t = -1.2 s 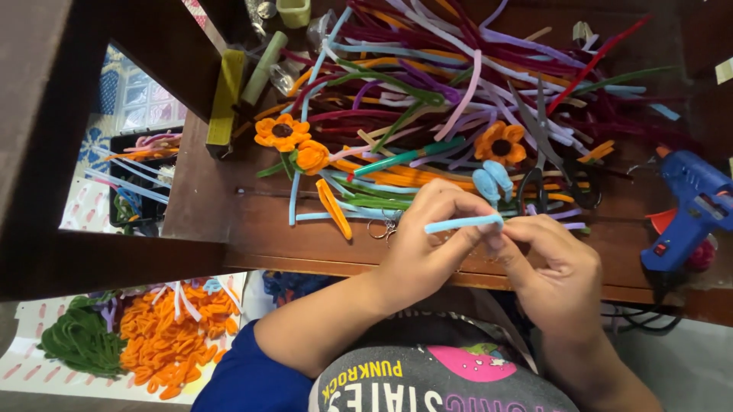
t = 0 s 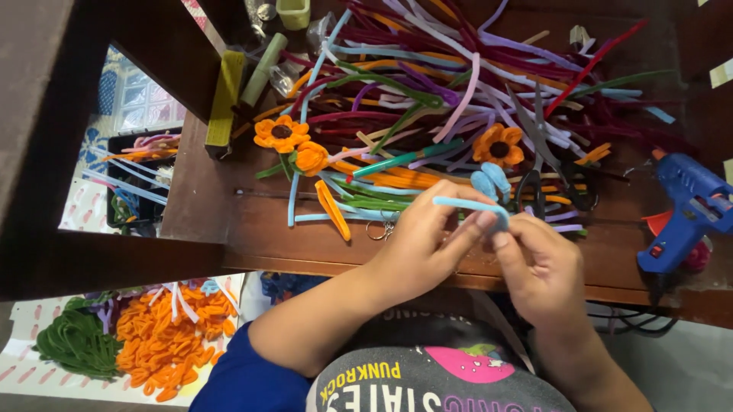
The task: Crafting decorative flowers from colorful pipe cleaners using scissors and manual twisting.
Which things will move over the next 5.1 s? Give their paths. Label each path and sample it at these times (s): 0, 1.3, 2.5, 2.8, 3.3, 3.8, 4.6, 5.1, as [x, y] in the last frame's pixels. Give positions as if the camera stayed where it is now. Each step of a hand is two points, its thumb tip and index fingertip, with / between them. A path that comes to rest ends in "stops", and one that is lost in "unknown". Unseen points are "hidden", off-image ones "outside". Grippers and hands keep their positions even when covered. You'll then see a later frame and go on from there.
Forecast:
light blue pipe cleaner: [481, 209] [492, 226] [500, 229] [495, 239] [488, 246] [493, 245] [502, 244] [504, 254]
left hand: [493, 220]/[496, 202] [486, 216]/[490, 214] [491, 221]/[493, 219] [482, 234]/[470, 237] [470, 252]/[472, 253] [483, 247]/[472, 253] [483, 244]/[477, 250] [487, 253]/[486, 256]
right hand: [497, 231]/[485, 237] [486, 233]/[475, 238] [506, 230]/[490, 253] [498, 249]/[497, 254] [497, 253]/[489, 261] [503, 251]/[504, 243] [509, 257]/[527, 248] [520, 264]/[518, 262]

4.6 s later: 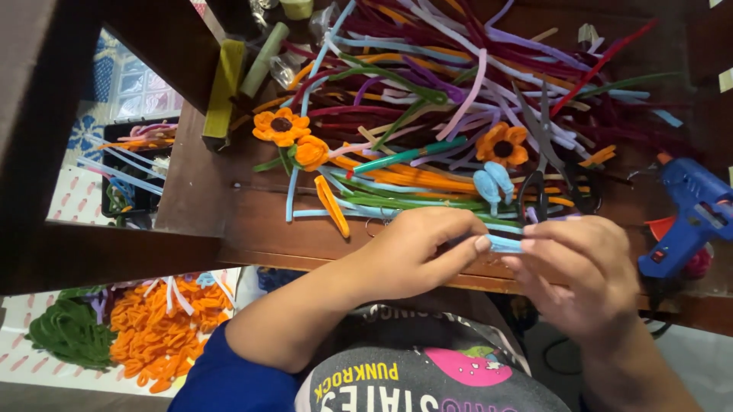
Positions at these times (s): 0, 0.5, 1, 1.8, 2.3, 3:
light blue pipe cleaner: [504, 245] [506, 255] [521, 275] [508, 240] [506, 275] [498, 257]
left hand: [485, 245]/[479, 250] [489, 254]/[487, 257] [499, 281]/[504, 278] [485, 244]/[489, 242] [491, 270]/[491, 270] [483, 262]/[487, 256]
right hand: [511, 258]/[529, 250] [522, 266]/[520, 264] [521, 255]/[518, 272] [509, 253]/[513, 255] [507, 259]/[515, 271] [507, 262]/[509, 254]

